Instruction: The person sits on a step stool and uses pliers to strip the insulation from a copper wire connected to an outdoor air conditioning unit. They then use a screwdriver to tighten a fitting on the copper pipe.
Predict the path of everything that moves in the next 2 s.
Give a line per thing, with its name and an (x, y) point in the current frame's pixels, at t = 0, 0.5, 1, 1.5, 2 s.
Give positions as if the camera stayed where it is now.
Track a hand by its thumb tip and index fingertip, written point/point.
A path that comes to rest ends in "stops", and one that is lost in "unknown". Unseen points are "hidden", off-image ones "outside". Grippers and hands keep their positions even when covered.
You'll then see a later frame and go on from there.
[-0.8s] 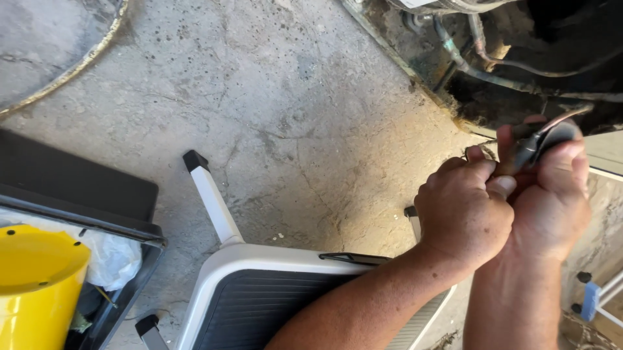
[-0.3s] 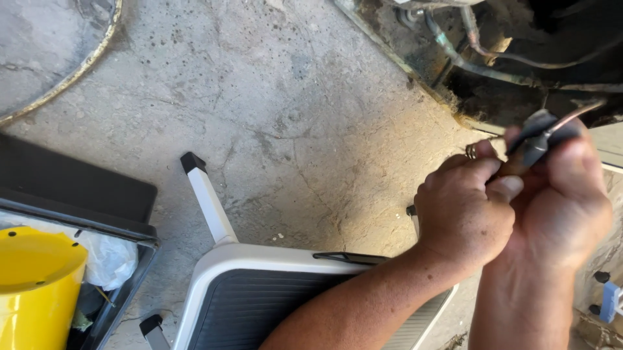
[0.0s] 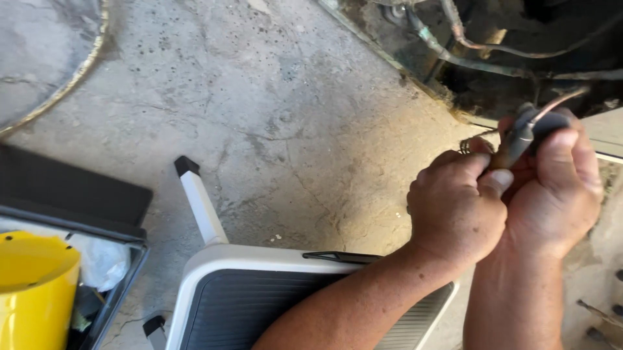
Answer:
dark gray sandpaper piece: (545, 126) (592, 135) (577, 158) (549, 138) (579, 140)
copper filter drier with tube: (513, 146) (522, 148) (517, 147) (511, 163) (509, 148)
left hand: (497, 176)/(490, 179) (504, 175)/(494, 185) (506, 176)/(500, 185) (514, 176)/(509, 181) (495, 176)/(486, 186)
right hand: (566, 130)/(550, 118) (617, 154)/(607, 126) (586, 149)/(600, 140) (567, 133)/(583, 135) (574, 146)/(597, 117)

